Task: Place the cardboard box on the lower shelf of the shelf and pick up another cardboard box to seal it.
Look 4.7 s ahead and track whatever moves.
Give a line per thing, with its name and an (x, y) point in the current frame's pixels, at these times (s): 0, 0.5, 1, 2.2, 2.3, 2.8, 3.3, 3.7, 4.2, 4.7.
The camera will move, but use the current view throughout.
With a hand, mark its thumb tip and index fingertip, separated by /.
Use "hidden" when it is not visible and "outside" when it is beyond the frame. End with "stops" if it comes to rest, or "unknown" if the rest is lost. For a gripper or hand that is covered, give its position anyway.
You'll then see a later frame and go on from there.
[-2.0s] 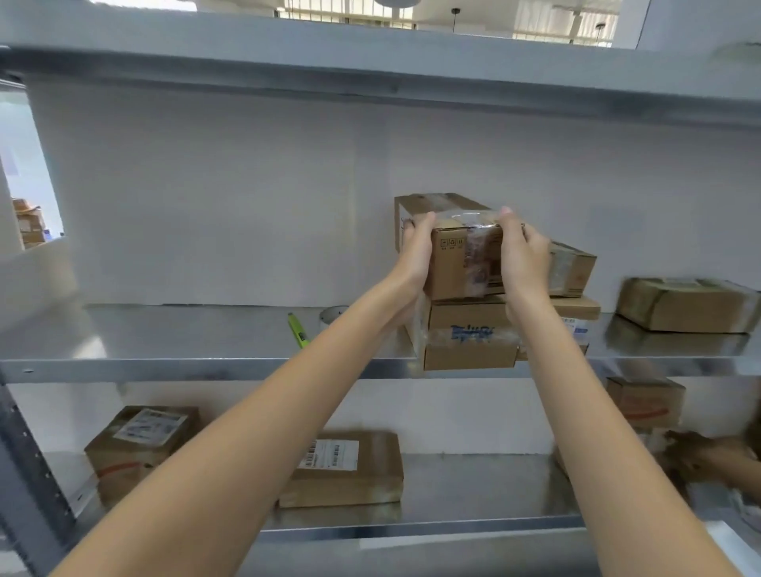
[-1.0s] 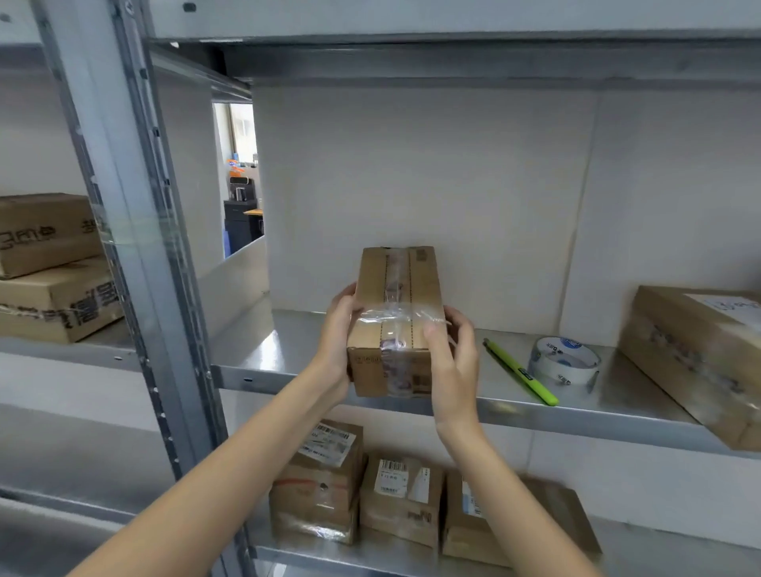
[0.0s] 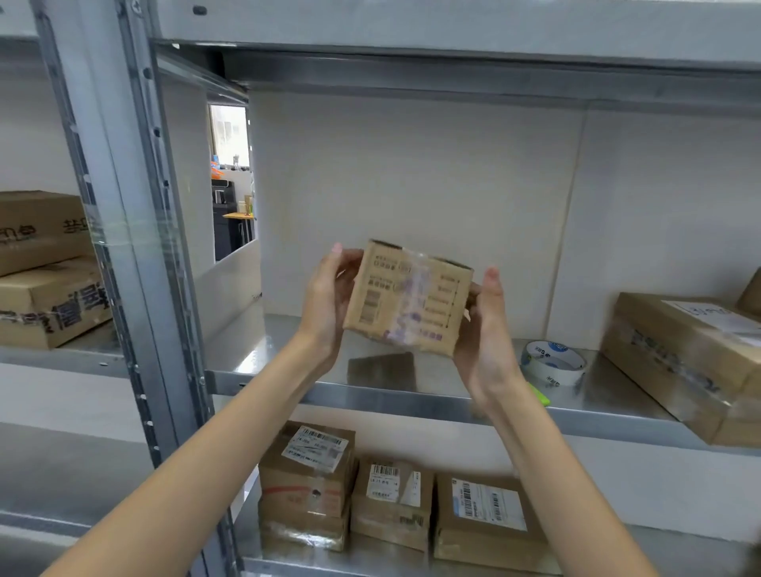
taped cardboard box with black logo: (408, 299) (397, 334) (396, 316) (406, 327) (403, 331) (409, 330) (412, 328) (423, 333) stops
roll of clear tape: (553, 366) (553, 366) (553, 366) (553, 366) (553, 366) (553, 366) (556, 372) (526, 266) (411, 257) (400, 279)
left hand: (337, 245)/(373, 263) (366, 311)/(379, 320) (340, 264)/(347, 279) (369, 368)/(334, 286) (367, 361)/(335, 288) (363, 280)/(354, 294) (346, 270)/(354, 286) (461, 282)/(450, 253) (431, 266)/(428, 274) (392, 272)/(424, 249)
right hand: (482, 266)/(431, 279) (448, 305)/(429, 295) (403, 314)/(410, 261) (452, 313)/(467, 295) (448, 322)/(470, 298) (465, 275)/(462, 323) (558, 364)/(576, 349) (532, 235)/(555, 234) (438, 223)/(420, 230) (400, 234)/(391, 220)

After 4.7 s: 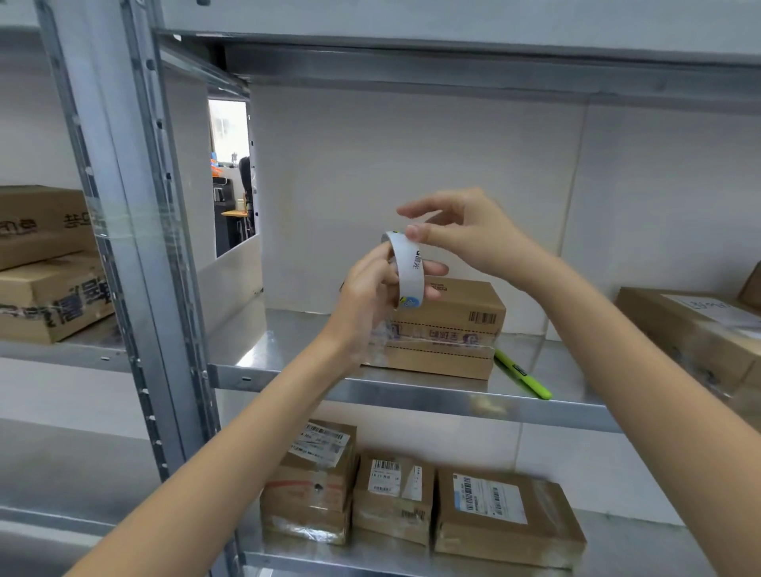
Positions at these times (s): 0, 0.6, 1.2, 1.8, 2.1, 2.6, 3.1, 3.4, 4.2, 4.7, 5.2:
taped cardboard box with black logo: (430, 326) (430, 326) (430, 326) (430, 326) (430, 326) (430, 326) (430, 326) (430, 326) (415, 324) stops
roll of clear tape: (404, 270) (389, 291) (406, 308) (413, 282) (409, 268) (414, 315) (367, 319) (367, 320) (359, 341) (367, 342) (370, 345)
left hand: (396, 264)/(427, 241) (378, 263)/(416, 258) (397, 246)/(420, 288) (420, 275)/(421, 270) (418, 275)/(423, 304) (421, 310)/(424, 359) (378, 302)/(391, 347) (376, 302)/(390, 341) (383, 306)/(379, 275) stops
right hand: (403, 226)/(394, 213) (396, 273)/(394, 260) (407, 256)/(406, 256) (409, 249)/(407, 246) (404, 232)/(404, 229) (431, 188)/(431, 186) (388, 230)/(387, 230) (392, 257)/(389, 255) (395, 290)/(398, 294) (393, 290)/(396, 294) (388, 290)/(396, 296)

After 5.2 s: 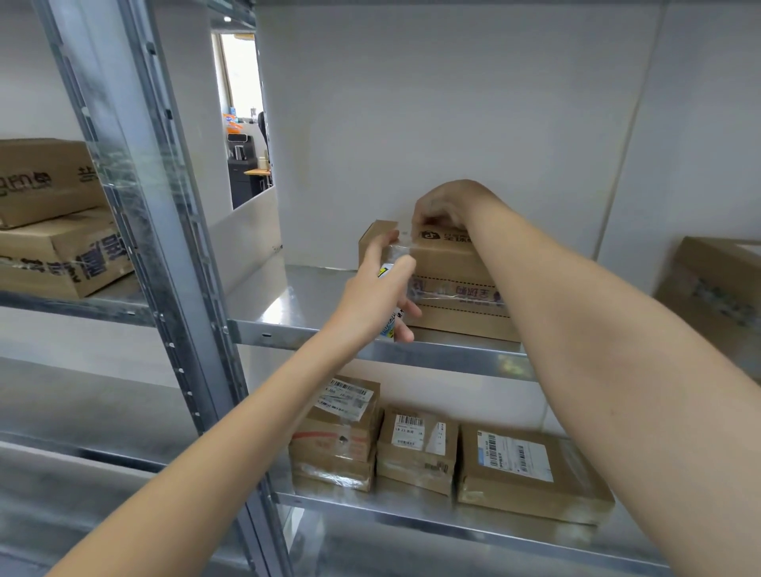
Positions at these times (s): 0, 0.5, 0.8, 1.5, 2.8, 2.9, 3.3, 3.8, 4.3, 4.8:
taped cardboard box with black logo: (445, 281) (445, 280) (447, 282) (452, 291) (413, 302) (411, 303) (425, 300) (419, 297) (412, 298) (417, 293)
roll of clear tape: (390, 297) (387, 298) (387, 298) (383, 296) (353, 225) (345, 230) (331, 294) (338, 312) stops
left hand: (409, 261)/(402, 230) (406, 261)/(401, 228) (404, 261)/(402, 231) (408, 260)/(412, 230) (364, 187)/(368, 191) (358, 188)/(354, 193) (367, 250)/(376, 261) (364, 276)/(363, 244) (362, 276)/(359, 244) (362, 274)/(367, 245)
right hand: (413, 244)/(421, 249) (416, 219)/(411, 227) (399, 213)/(417, 237) (411, 249)/(387, 240) (374, 300)/(397, 274) (374, 300)/(394, 271) (379, 292)/(403, 265) (379, 304)/(387, 221) (374, 296)/(371, 238) (383, 281)/(347, 244)

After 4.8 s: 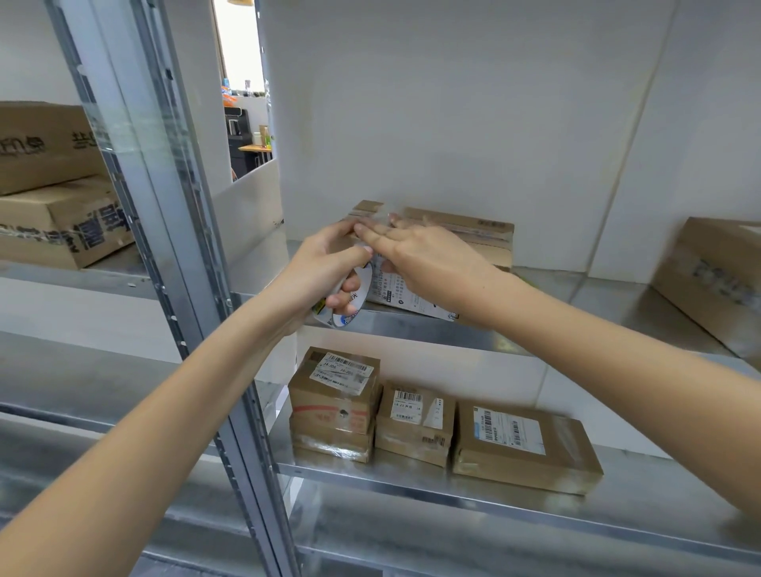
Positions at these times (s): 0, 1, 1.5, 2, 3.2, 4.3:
roll of clear tape: (346, 289) (373, 174) (390, 168) (377, 187) (375, 253) (375, 271)
left hand: (369, 247)/(373, 219) (382, 150)/(377, 180) (381, 140)/(399, 163) (390, 137)/(399, 161) (374, 225)/(395, 204) (378, 248)/(399, 247)
right hand: (389, 255)/(353, 217) (407, 224)/(428, 217) (382, 247)/(415, 222) (384, 246)/(425, 215) (390, 251)/(374, 189) (395, 260)/(405, 215)

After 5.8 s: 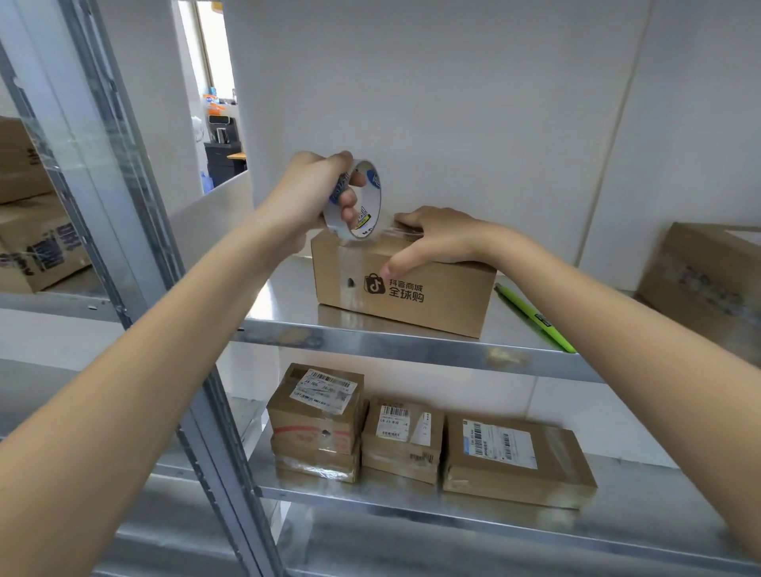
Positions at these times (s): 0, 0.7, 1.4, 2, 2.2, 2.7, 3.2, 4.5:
roll of clear tape: (353, 200) (332, 244) (343, 279) (345, 286) (346, 302) (330, 311) (339, 310) (341, 310)
green utility knife: (535, 318) (535, 318) (535, 318) (535, 318) (535, 318) (535, 318) (535, 318) (407, 209)
left hand: (349, 160)/(360, 182) (354, 194)/(362, 223) (348, 250)/(353, 266) (342, 250)/(367, 230) (338, 260)/(327, 251) (358, 269)/(357, 279) stops
right hand: (382, 270)/(396, 228) (379, 272)/(398, 249) (381, 280)/(391, 219) (372, 265)/(343, 219) (373, 269)/(341, 227) (373, 268)/(348, 225) (538, 207)/(529, 215) (380, 215)/(378, 217)

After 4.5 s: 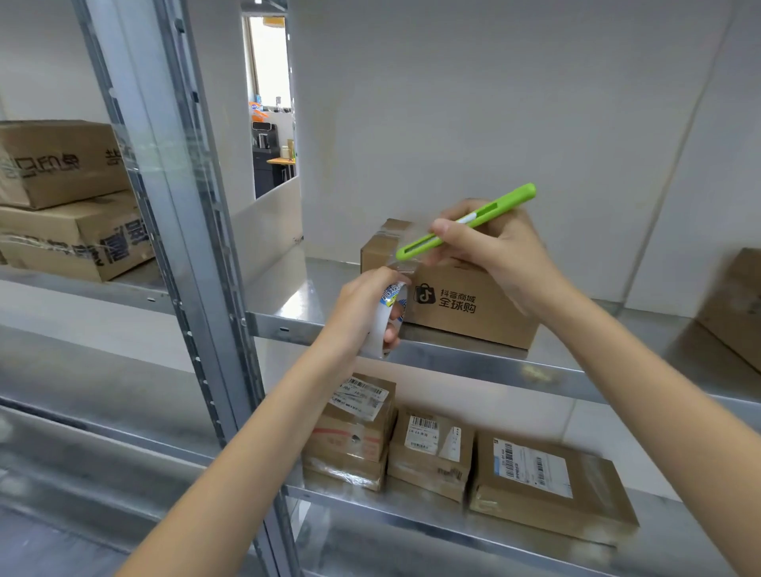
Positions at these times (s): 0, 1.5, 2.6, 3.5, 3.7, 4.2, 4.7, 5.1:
roll of clear tape: (386, 318) (383, 323) (335, 282) (346, 278) (375, 286) (388, 281) (394, 268) (369, 254)
green utility knife: (466, 222) (474, 231) hidden (616, 329) stops
left hand: (406, 280)/(408, 285) (397, 287)/(407, 301) (336, 263)/(346, 259) (351, 255)/(360, 243) (383, 261)/(391, 248) (404, 265)/(371, 225) (396, 272)/(406, 241) (376, 232)/(384, 215)
right hand: (434, 227)/(432, 229) (447, 240)/(446, 259) (514, 208)/(506, 197) (389, 248)/(396, 206) (388, 250)/(383, 242) (405, 263)/(409, 266) (406, 258)/(415, 268) (412, 261)/(424, 268)

